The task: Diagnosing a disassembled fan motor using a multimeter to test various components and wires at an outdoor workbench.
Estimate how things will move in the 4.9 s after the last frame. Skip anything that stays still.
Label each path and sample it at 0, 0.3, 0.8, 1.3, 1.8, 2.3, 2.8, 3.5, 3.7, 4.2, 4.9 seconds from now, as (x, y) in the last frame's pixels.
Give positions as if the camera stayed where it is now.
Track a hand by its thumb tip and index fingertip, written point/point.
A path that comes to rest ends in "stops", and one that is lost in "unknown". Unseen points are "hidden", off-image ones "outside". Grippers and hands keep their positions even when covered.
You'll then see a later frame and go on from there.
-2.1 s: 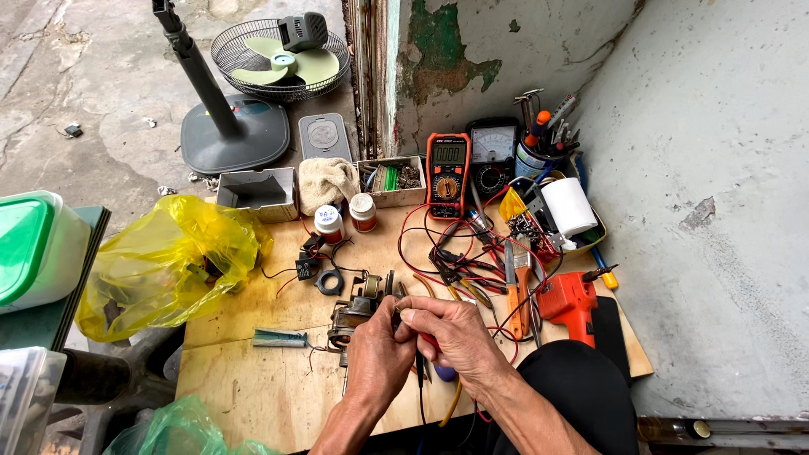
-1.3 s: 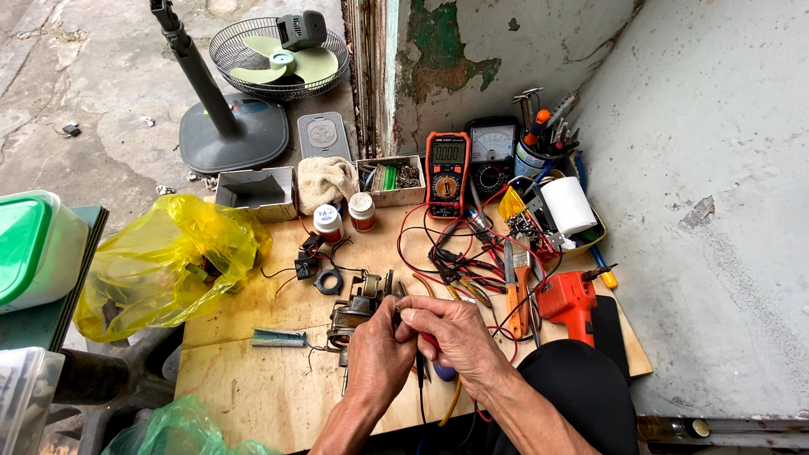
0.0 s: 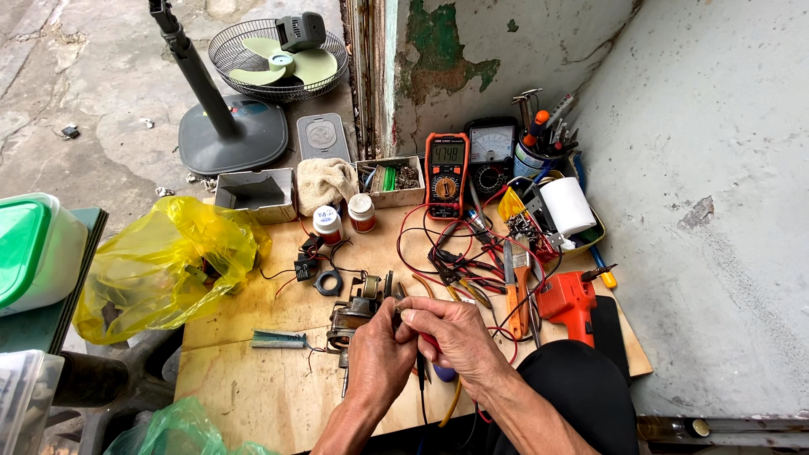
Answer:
dark rectangular capacitor: hidden hidden hidden (373, 363) (370, 346) (369, 350) (383, 321) (365, 337) (358, 345) (340, 367) (175, 277)
red multimeter probe with lead: (427, 341) (429, 341) (432, 341) (426, 331) (420, 320) (415, 327) (433, 318) (414, 324) (407, 330) (388, 341) (377, 334)
black multimeter probe with lead: (420, 365) (422, 366) (427, 367) (418, 335) (409, 351) (403, 350) (423, 317) (404, 320) (395, 322) (373, 338) (360, 336)
left hand: (412, 326)/(399, 330) (412, 327)/(400, 331) (416, 326)/(405, 330) (394, 291)/(386, 295) (325, 263)/(357, 266) (322, 262)/(361, 269) (311, 269)/(353, 260) (318, 288)/(330, 288) (296, 293)/(320, 288) (304, 314)/(313, 310) (167, 285)/(152, 270)
right hand: (407, 316)/(394, 303) (409, 317)/(394, 304) (414, 316)/(398, 304) (414, 303)/(407, 298) (386, 333)/(394, 345) (382, 346)/(386, 345) (395, 321)/(395, 314) (376, 334)/(379, 330) (368, 342)/(371, 339) (350, 359)/(356, 360) (336, 345)/(333, 342)

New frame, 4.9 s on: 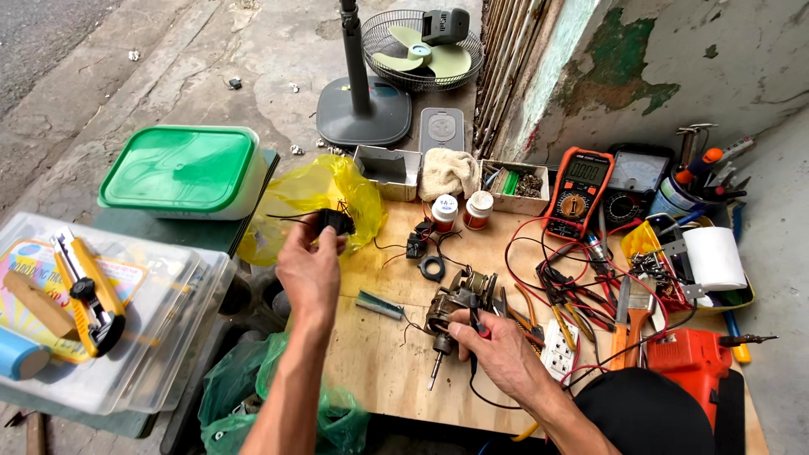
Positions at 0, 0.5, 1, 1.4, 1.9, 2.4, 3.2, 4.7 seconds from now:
dark rectangular capacitor: (332, 224) (341, 210) hidden hidden hidden hidden hidden hidden
metal fan motor: (455, 310) (455, 310) (461, 306) (457, 306) (456, 316) (456, 316) (456, 316) (473, 300)
red multimeter probe with lead: (483, 329) (494, 328) (529, 324) (556, 322) (588, 319) stops
black multimeter probe with lead: (474, 325) (487, 312) (516, 311) (537, 311) (560, 310) stops
bunch of black components with wires: (418, 239) (418, 239) (418, 239) (418, 239) (418, 239) (416, 234) (395, 150) (387, 164)
left hand: (328, 229)/(315, 213) (350, 213)/(317, 196) (477, 329)/(429, 289) (473, 332)/(443, 299) (431, 251)/(409, 226) (423, 238)/(419, 230) (415, 156)/(398, 128) (433, 291)/(426, 269)
right hand: (454, 326)/(446, 322) (466, 323)/(469, 349) (544, 306)/(584, 266) (501, 359)/(506, 359) (510, 339)/(519, 312) (504, 337)/(505, 318) (497, 329)/(500, 308) (486, 364)/(492, 353)

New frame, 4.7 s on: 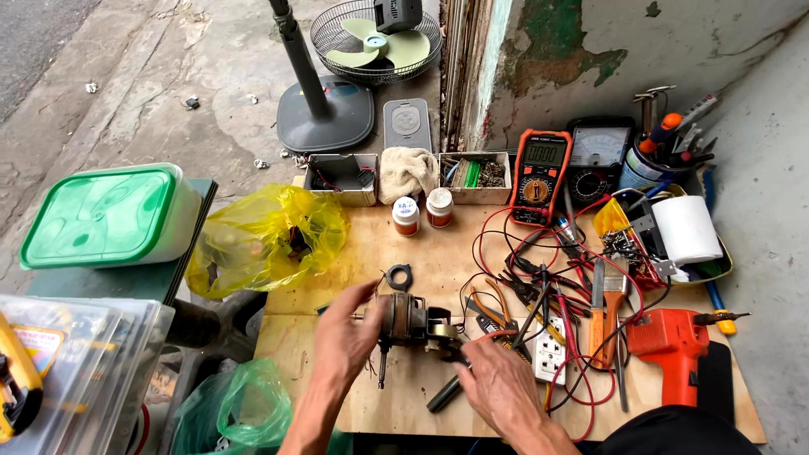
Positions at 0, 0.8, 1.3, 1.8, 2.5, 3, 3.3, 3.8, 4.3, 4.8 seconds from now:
metal fan motor: (406, 320) (403, 299) stops
red multimeter probe with lead: (565, 322) (565, 322) (565, 322) (565, 306) (566, 284) (562, 295) (560, 301) (557, 310) stops
black multimeter probe with lead: (532, 315) (532, 315) (532, 315) (537, 313) (563, 275) (531, 307) stops
dark metal tube: (446, 393) (508, 324) (478, 295) stops
left hand: (386, 304)/(379, 281) (306, 328)/(307, 327) (379, 358)/(372, 348) (378, 357)/(381, 357) (381, 329)/(380, 328) (377, 331)/(382, 325) (376, 330)/(375, 321) (512, 235)/(510, 200) (526, 243)/(519, 205) (508, 250)/(516, 205)
right hand: (457, 367)/(464, 354) (501, 323)/(516, 276) (482, 359)/(482, 341) (536, 320)/(543, 316) (561, 304)/(558, 286) (540, 296)/(568, 292) (539, 278)/(566, 255) (535, 193)/(542, 190) (546, 200)/(539, 190) (543, 191)/(536, 188)

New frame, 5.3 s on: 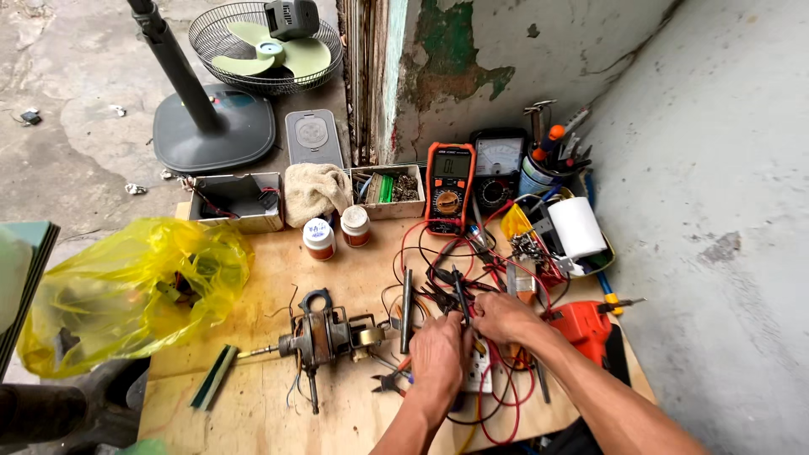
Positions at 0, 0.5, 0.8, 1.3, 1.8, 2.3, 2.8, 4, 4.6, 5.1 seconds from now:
red multimeter probe with lead: (480, 316) (459, 357) (345, 411) (330, 385) (329, 406) (486, 312) outside (563, 277) (581, 245) (714, 274)
black multimeter probe with lead: (460, 297) (437, 323) (325, 375) (233, 413) (119, 446) (225, 409) (480, 195) (356, 306) (288, 322) outside
orange-handled paintbrush: (525, 288) (525, 288) (525, 288) (525, 288) (525, 288) (525, 288) (525, 288) (525, 288) (489, 309) (455, 355)
orange-handled knife: (511, 316) (511, 316) (511, 316) (511, 316) (511, 316) (511, 316) (511, 316) (511, 316) (504, 348) (496, 355)
left hand: (467, 330)/(458, 333) (427, 395)/(432, 385) outside/(311, 429) outside/(215, 443) outside/(107, 452) (209, 437)/(239, 445) outside/(500, 441) (354, 360)/(363, 329) (263, 361)/(284, 336) outside
right hand: (477, 321)/(483, 324) (436, 322)/(443, 340) (327, 428)/(320, 421) (329, 392)/(332, 369) (322, 413)/(319, 396) (460, 307)/(460, 264) outside (548, 304)/(552, 284) (577, 244)/(572, 226) (695, 268)/(698, 257)

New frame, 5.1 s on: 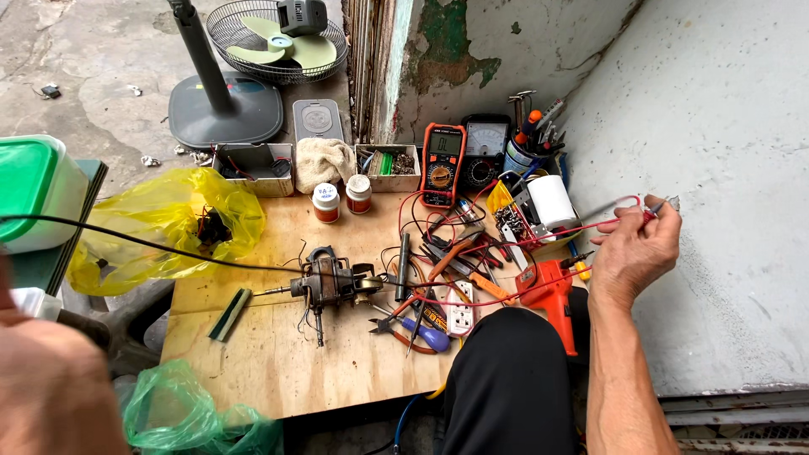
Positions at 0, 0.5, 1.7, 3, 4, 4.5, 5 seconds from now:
red multimeter probe with lead: (650, 215) (518, 210) (64, 277) (395, 263) (293, 217) (290, 208) (325, 227)
black multimeter probe with lead: (13, 217) (96, 205) (66, 301) (383, 272) (291, 235) (278, 215) (317, 236)
dark metal tube: (402, 267) (402, 267) (402, 267) (402, 267) (402, 267) (387, 262) (488, 214)
yellow-handled pliers: hidden hidden hidden (421, 208) (497, 257) hidden hidden
left hand: outside (103, 131)/(245, 126) unknown
right hand: (638, 214)/(640, 205) (530, 173)/(526, 181) (445, 124)/(436, 169) (440, 216)/(435, 218) (504, 247)/(512, 252) (388, 289)/(397, 285) (472, 249)/(477, 248)

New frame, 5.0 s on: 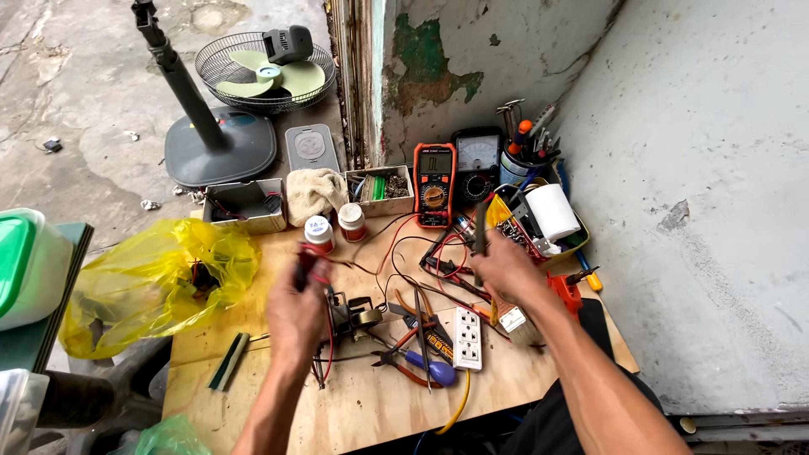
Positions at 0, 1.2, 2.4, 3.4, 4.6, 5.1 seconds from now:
red multimeter probe with lead: (308, 262) (375, 275) (337, 405) (327, 398) (328, 367) (317, 376)
black multimeter probe with lead: (301, 272) (365, 286) (264, 413) (282, 397) (287, 380) (286, 388)
dark metal tube: (480, 229) (540, 119) hidden hidden hidden hidden
left hand: (321, 255)/(322, 263) (385, 291)/(388, 284) (272, 405)/(292, 407) (286, 398)/(300, 378) (278, 370)/(301, 374) (301, 373)/(306, 374)
right hand: (468, 265)/(475, 263) (538, 126)/(539, 130) (301, 377)/(285, 365) (303, 378)/(287, 369) (319, 369)/(325, 383) (306, 387)/(314, 386)

